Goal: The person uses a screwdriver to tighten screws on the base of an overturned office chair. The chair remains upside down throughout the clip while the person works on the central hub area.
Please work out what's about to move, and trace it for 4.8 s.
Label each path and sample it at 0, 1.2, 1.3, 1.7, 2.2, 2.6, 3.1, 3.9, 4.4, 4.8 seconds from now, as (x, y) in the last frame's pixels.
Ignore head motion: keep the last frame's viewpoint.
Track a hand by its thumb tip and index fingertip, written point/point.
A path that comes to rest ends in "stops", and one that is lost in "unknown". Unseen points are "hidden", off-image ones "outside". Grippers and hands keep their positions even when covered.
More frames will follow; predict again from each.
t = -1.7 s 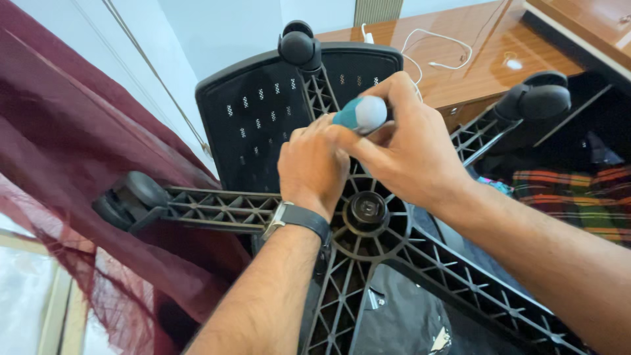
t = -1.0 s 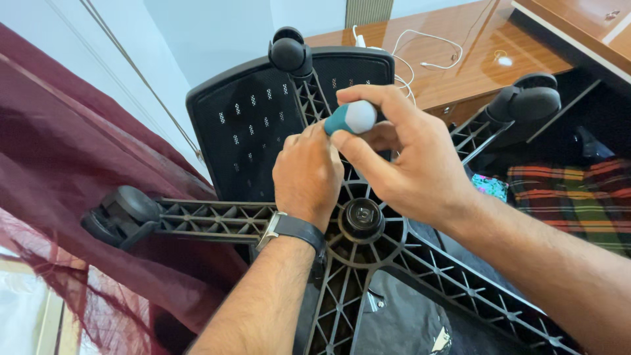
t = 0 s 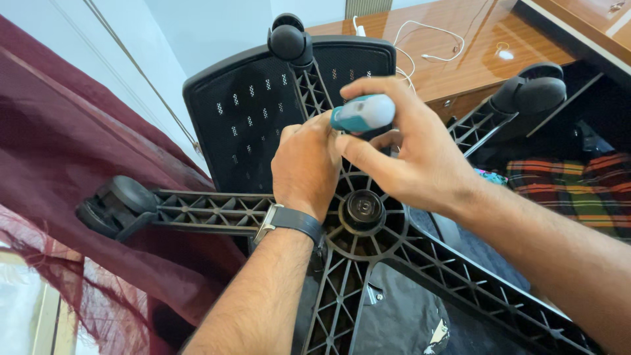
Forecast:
teal and grey screwdriver: (358, 114) (354, 115) (362, 118) (364, 114) (359, 120) (361, 122) (363, 128) (370, 119) (365, 123) (366, 127)
right hand: (351, 149)/(358, 99) (340, 137)/(354, 95) (339, 137)/(368, 101) (342, 134)/(371, 93) (347, 145)/(347, 102) (344, 143)/(353, 101) (336, 152)/(361, 98) (348, 151)/(364, 86) (351, 147)/(359, 105) (352, 151)/(363, 105)

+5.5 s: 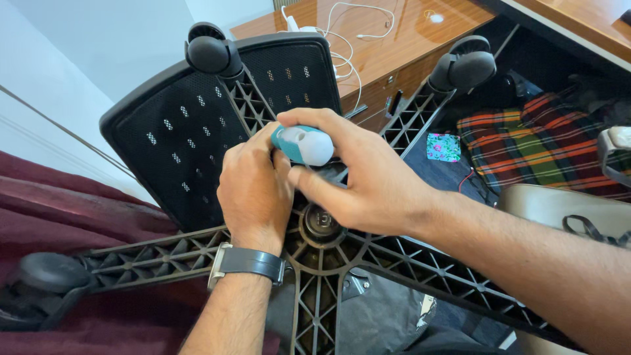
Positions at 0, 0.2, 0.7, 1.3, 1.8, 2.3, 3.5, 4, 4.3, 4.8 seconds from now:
teal and grey screwdriver: (299, 144) (299, 145) (294, 143) (301, 138) (288, 140) (293, 138) (277, 144) (287, 137) (279, 139) (290, 131)
left hand: (281, 148)/(285, 123) (286, 146)/(285, 125) (278, 153)/(278, 124) (282, 153)/(283, 131) (279, 151)/(276, 123) (277, 152)/(267, 122) (271, 145)/(271, 129) (273, 147)/(271, 129) (269, 149)/(269, 130) (275, 147)/(260, 127)
right hand: (296, 179)/(291, 120) (289, 175)/(302, 125) (297, 177)/(289, 119) (281, 165)/(304, 109) (283, 174)/(282, 121) (283, 163)/(297, 118) (269, 177)/(265, 120) (273, 159)/(275, 112) (267, 164)/(262, 119) (279, 160)/(296, 115)

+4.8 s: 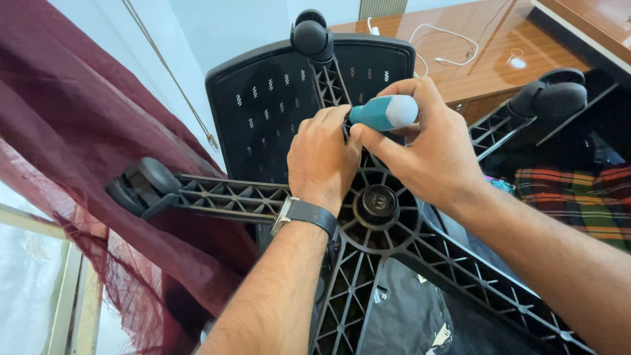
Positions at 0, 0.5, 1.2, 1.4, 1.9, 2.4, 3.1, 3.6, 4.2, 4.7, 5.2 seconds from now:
teal and grey screwdriver: (380, 113) (379, 114) (381, 115) (382, 110) (380, 110) (378, 108) (378, 115) (382, 119) (377, 116) (422, 68) (393, 105)
left hand: (357, 128)/(347, 108) (350, 124)/(352, 115) (352, 121)/(357, 112) (350, 119)/(354, 112) (350, 117)/(354, 117) (350, 121)/(357, 107) (353, 125)/(353, 120) (354, 131)/(354, 114) (354, 133)/(357, 116) (378, 127)/(370, 124) (368, 136)/(368, 129)
right hand: (364, 136)/(388, 101) (355, 146)/(369, 94) (360, 136)/(378, 88) (361, 125)/(382, 90) (357, 126)/(384, 85) (355, 128)/(364, 87) (355, 129)/(366, 96) (358, 133)/(377, 108) (355, 129)/(365, 102) (376, 101)/(387, 92) (366, 130)/(366, 112)

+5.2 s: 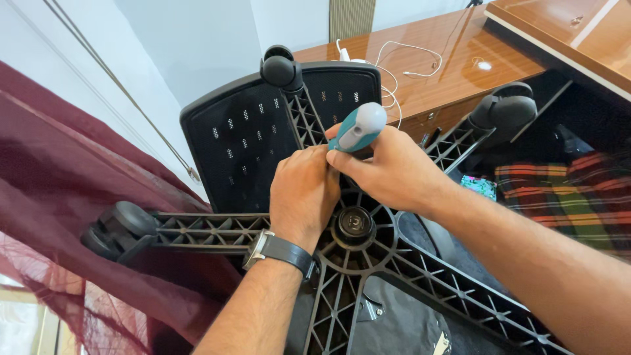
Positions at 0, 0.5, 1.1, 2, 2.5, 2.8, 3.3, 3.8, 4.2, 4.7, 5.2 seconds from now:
teal and grey screwdriver: (353, 132) (351, 155) (353, 155) (351, 152) (417, 73) (400, 89) (355, 127) (358, 147) (368, 134) (360, 129) (355, 128)
left hand: (334, 161)/(335, 154) (334, 170)/(341, 154) (334, 169)/(334, 156) (334, 164)/(339, 153) (317, 141)/(306, 126) (294, 153)/(303, 135) (331, 164)/(328, 145) (337, 174)/(338, 159) (334, 163)/(330, 154) (333, 161)/(334, 154) (331, 160)/(329, 158)
right hand: (329, 158)/(329, 140) (333, 172)/(344, 150) (336, 173)/(338, 137) (339, 165)/(339, 131) (391, 90)/(423, 50) (387, 95)/(407, 72) (344, 151)/(354, 109) (334, 171)/(351, 127) (341, 150)/(363, 106) (354, 146)/(366, 99) (365, 147)/(367, 100)

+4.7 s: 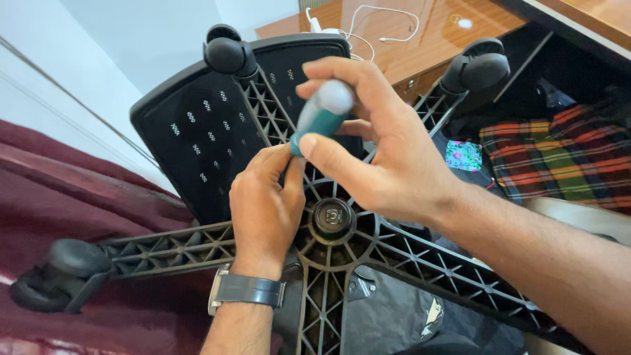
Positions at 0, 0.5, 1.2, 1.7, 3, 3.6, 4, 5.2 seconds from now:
teal and grey screwdriver: (317, 120) (312, 121) (311, 121) (327, 126) (312, 122) (307, 130) (313, 127) (315, 124)
right hand: (313, 142)/(321, 83) (325, 143)/(322, 83) (317, 151)/(320, 84) (303, 149)/(323, 99) (302, 148)/(311, 104) (292, 164)/(300, 112) (298, 161)/(306, 119) (290, 151)/(312, 106)

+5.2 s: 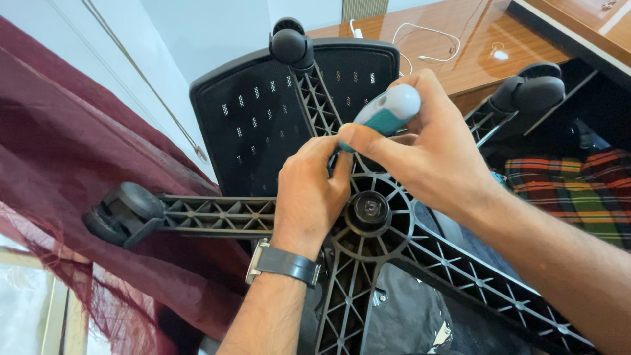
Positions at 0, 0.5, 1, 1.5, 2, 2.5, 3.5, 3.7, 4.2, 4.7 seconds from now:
teal and grey screwdriver: (378, 116) (383, 122) (369, 127) (376, 122) (362, 130) (372, 123) (360, 130) (376, 122) stops
left hand: (347, 150)/(345, 139) (354, 154)/(345, 144) (359, 155)/(345, 150) (347, 148)/(339, 132) (347, 154)/(347, 138) (345, 152)/(345, 145) (340, 150)/(340, 145) (344, 151)/(340, 140) stops
right hand: (351, 137)/(376, 100) (369, 145)/(373, 102) (354, 149)/(360, 113) (354, 146)/(365, 109) (354, 156)/(356, 112) (345, 143)/(369, 105) (354, 159)/(361, 115) (352, 143)/(373, 105) (362, 145)/(368, 107) (347, 148)/(366, 110)

